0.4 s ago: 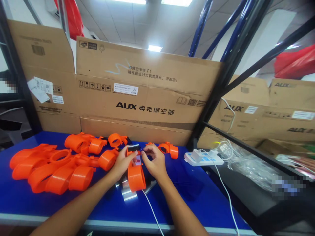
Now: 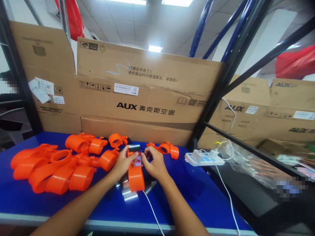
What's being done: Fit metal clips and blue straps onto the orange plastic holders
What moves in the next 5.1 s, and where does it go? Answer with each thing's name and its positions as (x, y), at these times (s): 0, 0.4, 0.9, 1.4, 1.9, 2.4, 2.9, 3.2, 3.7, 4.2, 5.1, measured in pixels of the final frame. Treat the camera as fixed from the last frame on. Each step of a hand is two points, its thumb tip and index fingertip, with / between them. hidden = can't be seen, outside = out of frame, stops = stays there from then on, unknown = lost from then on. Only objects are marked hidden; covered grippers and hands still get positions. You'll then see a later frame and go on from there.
orange plastic holder: (136, 173) (135, 173) (134, 175) (133, 176) (135, 180) (133, 182) (132, 180) (129, 169) stops
translucent blue strap: (144, 155) (143, 156) (142, 156) (144, 148) (141, 154) (139, 153) (140, 153) (130, 144) stops
left hand: (139, 152)/(136, 151) (139, 153)/(136, 151) (140, 154)/(137, 151) (140, 154)/(140, 148) (143, 160)/(141, 146) (142, 157)/(141, 148) (139, 154)/(140, 148) (130, 144)/(133, 142) stops
right hand: (142, 153)/(145, 157) (142, 155)/(144, 159) (142, 156)/(145, 160) (149, 147)/(148, 147) (145, 149)/(142, 148) (141, 152)/(144, 152) (144, 148)/(140, 148) (148, 151)/(148, 147) (148, 155)/(149, 152) (156, 155)/(158, 150) (165, 146)/(161, 147)

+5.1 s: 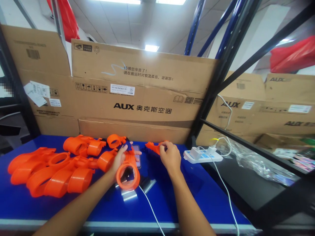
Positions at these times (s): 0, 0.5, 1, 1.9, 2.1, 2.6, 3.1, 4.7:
orange plastic holder: (128, 170) (130, 178) (129, 174) (143, 163) (143, 164) (143, 161) (129, 148) (138, 151)
translucent blue strap: (128, 145) (132, 149) (139, 146) (136, 146) (137, 146) (137, 146) (141, 150) (141, 139)
left hand: (128, 145)/(133, 142) (133, 150)/(140, 148) (128, 145)/(134, 143) (132, 149)/(131, 142) (133, 150)/(131, 142) (133, 151)/(130, 141) (135, 154)/(130, 140) (144, 163)/(138, 142)
right hand: (163, 145)/(159, 146) (146, 145)/(147, 145) (148, 143)/(140, 140) (142, 151)/(140, 145) (142, 151)/(140, 145) (141, 152)/(140, 144) (138, 159)/(140, 143) (148, 145)/(140, 141)

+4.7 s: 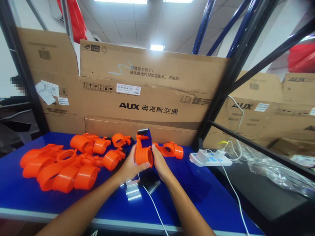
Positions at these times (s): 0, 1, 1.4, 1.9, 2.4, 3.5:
orange plastic holder: (143, 151) (143, 148) (138, 151) (127, 153) (126, 150) (105, 161)
orange plastic holder: (66, 177) (66, 177) (66, 177) hidden hidden (57, 167)
left hand: (149, 164)/(143, 142) (146, 171)/(141, 144) (87, 179)/(91, 163) (95, 189)/(99, 163) (95, 184)/(102, 161) (65, 175)/(72, 152)
right hand: (153, 146)/(145, 141) (148, 150)/(147, 139) (145, 149)/(142, 141) (129, 148)/(129, 144) (128, 145)/(127, 143) (107, 156)/(109, 153)

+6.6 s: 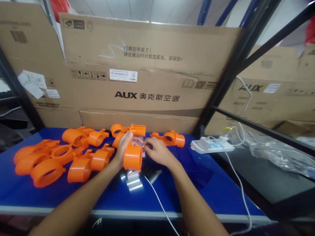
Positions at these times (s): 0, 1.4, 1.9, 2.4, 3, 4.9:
silver metal clip: hidden (148, 137) (151, 129) (150, 133) (147, 132) hidden
left hand: (132, 132)/(137, 139) (128, 134)/(133, 144) (132, 136)/(133, 140) (130, 135)/(134, 143) (133, 136)/(135, 142) unknown
right hand: (143, 145)/(144, 149) (152, 132)/(148, 132) (152, 132)/(153, 131) (151, 132)/(153, 133) (148, 134)/(148, 136) (137, 157)/(138, 160)

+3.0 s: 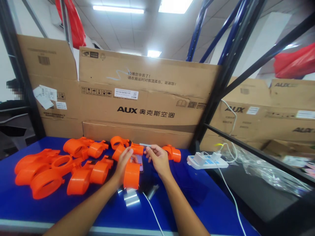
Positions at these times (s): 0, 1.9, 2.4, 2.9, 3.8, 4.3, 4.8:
silver metal clip: (145, 145) hidden hidden (135, 142) (135, 142) (139, 144) (139, 145)
black clip: hidden hidden hidden hidden (149, 142) (140, 147) (140, 148)
right hand: (146, 147)/(147, 149) (135, 170)/(136, 173) (130, 182)/(129, 176) (128, 184)/(127, 177) (151, 148)/(152, 147) (146, 152)/(146, 146) (145, 152)/(144, 145)

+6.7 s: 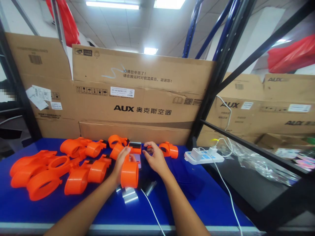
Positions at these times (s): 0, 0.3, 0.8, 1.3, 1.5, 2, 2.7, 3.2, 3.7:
orange plastic holder: (130, 170) (134, 172) (137, 175) (137, 179) stops
silver metal clip: (135, 143) (134, 144) (132, 147) (135, 150) stops
black clip: (135, 146) (134, 148) (133, 150) (135, 153) stops
translucent blue strap: (146, 149) (145, 148) (143, 149) (146, 150) (144, 150) (144, 154) (143, 156) stops
left hand: (131, 147)/(131, 154) (136, 150)/(134, 150) (138, 151)/(135, 149) (140, 154)/(138, 152) stops
right hand: (145, 150)/(144, 147) (143, 149)/(145, 143) (142, 151)/(141, 141) (142, 150)/(144, 143) (143, 152)/(146, 152) (142, 155)/(147, 161) (142, 158)/(146, 159) (142, 157)/(146, 160) (142, 159)/(145, 161)

